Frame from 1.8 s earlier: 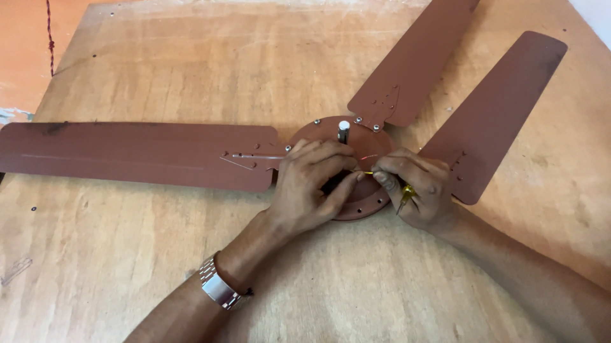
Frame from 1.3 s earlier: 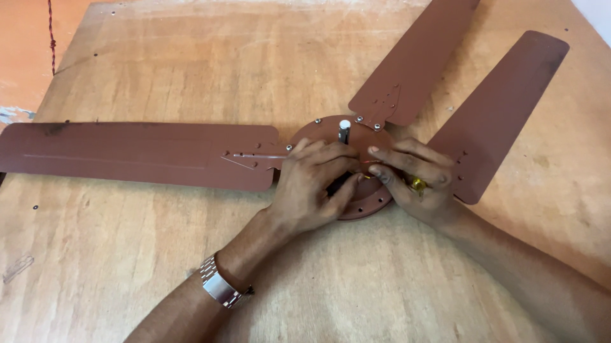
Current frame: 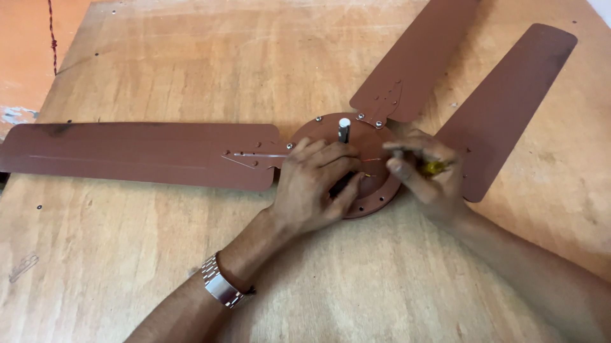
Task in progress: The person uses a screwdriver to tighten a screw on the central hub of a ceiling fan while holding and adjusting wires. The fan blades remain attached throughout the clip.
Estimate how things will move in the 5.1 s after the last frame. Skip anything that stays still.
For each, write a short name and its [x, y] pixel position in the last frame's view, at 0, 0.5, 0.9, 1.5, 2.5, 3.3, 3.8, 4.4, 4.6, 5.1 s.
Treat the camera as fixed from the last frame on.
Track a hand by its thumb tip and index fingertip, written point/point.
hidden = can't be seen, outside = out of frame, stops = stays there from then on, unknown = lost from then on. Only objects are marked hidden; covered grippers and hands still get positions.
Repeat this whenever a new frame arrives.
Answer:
right hand: [390, 164]/[387, 153] [383, 165]/[384, 157] [400, 152]/[393, 150] [385, 161]/[387, 157] [385, 161]/[384, 157] [389, 152]/[389, 152] [396, 158]/[394, 149] [384, 162]/[382, 157] stops

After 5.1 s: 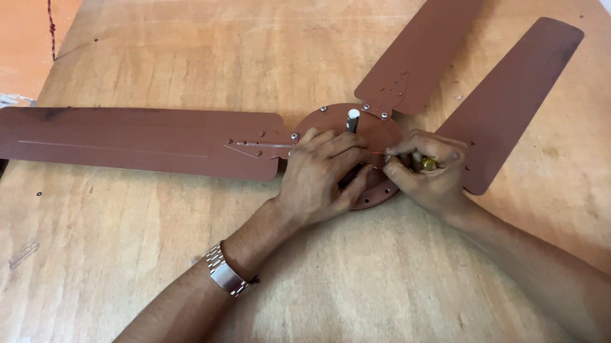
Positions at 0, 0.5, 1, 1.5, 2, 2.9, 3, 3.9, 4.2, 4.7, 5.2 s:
yellow-handled screwdriver: [426, 164] [442, 153] [428, 174] [426, 181] [425, 182] [428, 179] [427, 177] [428, 176] [427, 174] [429, 180] [424, 180]
left hand: [362, 174]/[365, 158] [363, 172]/[363, 157] [362, 165]/[361, 154] [361, 166]/[359, 154] [362, 166]/[359, 155] [362, 168]/[367, 157] [363, 166]/[368, 156] stops
right hand: [391, 156]/[391, 156] [420, 130]/[418, 161] [389, 159]/[393, 149] [379, 170]/[384, 159] [379, 167]/[382, 160] [381, 167]/[383, 159] [381, 165]/[383, 159] [385, 161]/[384, 154] [385, 158]/[383, 150] [384, 165]/[388, 156] [381, 164]/[379, 155]

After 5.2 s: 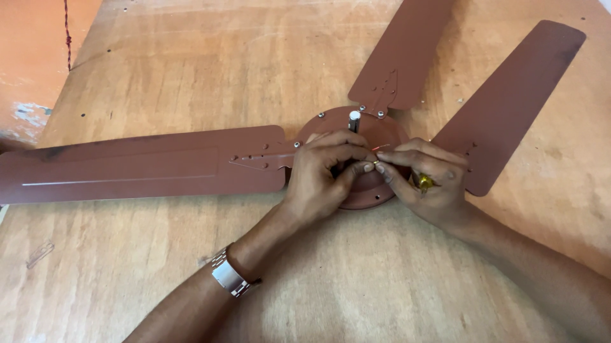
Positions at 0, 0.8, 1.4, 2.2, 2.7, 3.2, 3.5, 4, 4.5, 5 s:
yellow-handled screwdriver: [424, 181] [427, 179] [429, 165] [432, 163] [435, 173] [433, 154] [424, 162] [430, 153] [428, 155] [426, 156]
thin red and yellow wires: [376, 159] [376, 158] [375, 156] [376, 158] [376, 158] [374, 157] [375, 164] [375, 171] [375, 175] [373, 175]
left hand: [366, 165]/[371, 158] [362, 162]/[368, 158] [363, 165]/[367, 157] [367, 165]/[370, 158] [361, 166]/[367, 157] [364, 166]/[366, 158] [365, 168]/[370, 159] [367, 173]/[369, 165] [359, 176]/[369, 169] [362, 175]/[368, 170]
right hand: [382, 164]/[379, 156] [383, 165]/[382, 158] [384, 163]/[383, 156] [387, 162]/[382, 158] [393, 161]/[389, 155] [407, 144]/[394, 127] [397, 162]/[397, 156] [383, 178]/[399, 157] [380, 181]/[401, 161] [378, 181]/[400, 165]

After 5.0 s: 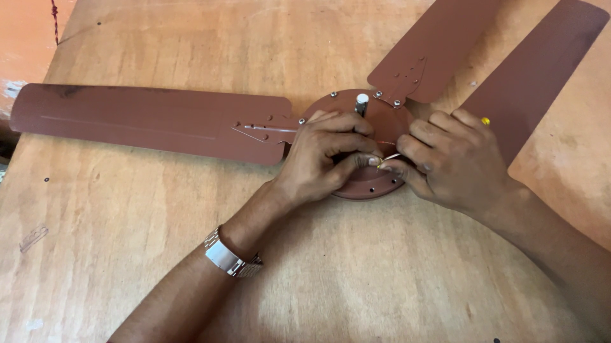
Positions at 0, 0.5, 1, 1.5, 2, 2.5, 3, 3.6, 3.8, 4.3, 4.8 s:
yellow-handled screwdriver: [435, 140] [435, 142] [432, 143] [438, 147] [433, 147] [427, 146] [427, 153] [430, 155] [430, 156] [430, 160] [398, 219]
left hand: [369, 160]/[375, 154] [368, 159]/[375, 155] [369, 160]/[374, 156] [369, 161]/[373, 157] [357, 156]/[369, 152] [367, 161]/[372, 154] [354, 163]/[373, 155] [369, 161]/[374, 155] [369, 162]/[375, 154] [365, 163]/[375, 158] [365, 149]/[371, 143]
right hand: [385, 166]/[407, 149] [383, 166]/[409, 152] [378, 168]/[409, 157] [376, 168]/[411, 161] [375, 170]/[410, 155] [375, 167]/[400, 152] [375, 166]/[401, 156] [375, 170]/[405, 160] [376, 172]/[405, 162] [377, 177]/[405, 168] [349, 256]/[371, 227]

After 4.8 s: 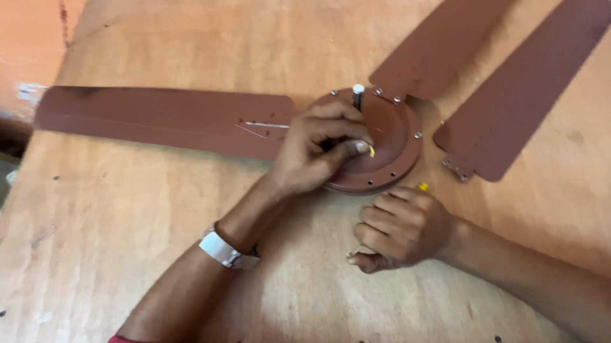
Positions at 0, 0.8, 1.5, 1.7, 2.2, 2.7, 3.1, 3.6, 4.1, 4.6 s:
yellow-handled screwdriver: [393, 217] [430, 159] [429, 161] [426, 161] [425, 160] [430, 159] [425, 162] [419, 161] stops
thin red and yellow wires: [371, 149] [370, 154] [370, 154] [371, 155] [371, 155] [370, 156] [371, 160] [368, 162] stops
left hand: [361, 147]/[366, 140] [357, 154]/[365, 147] [358, 156]/[366, 148] [360, 157]/[366, 149] stops
right hand: [345, 255]/[367, 225] [390, 178]/[408, 169] [373, 204]/[411, 174] [374, 205]/[405, 174] [385, 195]/[404, 175] [390, 158]/[394, 150] [387, 163]/[395, 158] [395, 162]/[387, 157] [392, 163]/[384, 158] [398, 163]/[385, 157]

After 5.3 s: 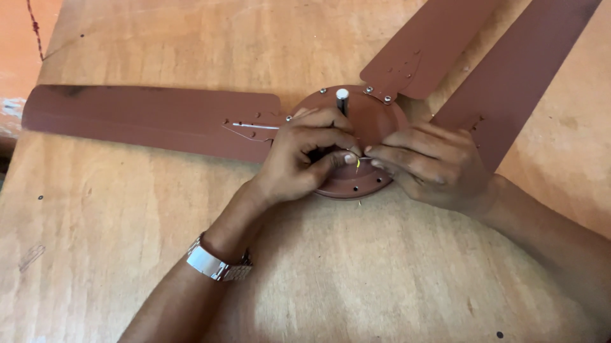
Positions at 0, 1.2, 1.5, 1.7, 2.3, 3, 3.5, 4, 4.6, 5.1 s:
yellow-handled screwdriver: [412, 159] [425, 149] [426, 150] [424, 149] [422, 149] [422, 150] [422, 152] [419, 147] stops
right hand: [376, 165]/[372, 155] [367, 170]/[392, 153] [367, 169]/[390, 154] [367, 167]/[388, 152] [367, 166]/[389, 150] [370, 159]/[394, 154] [375, 160]/[395, 156] [367, 166]/[391, 151] stops

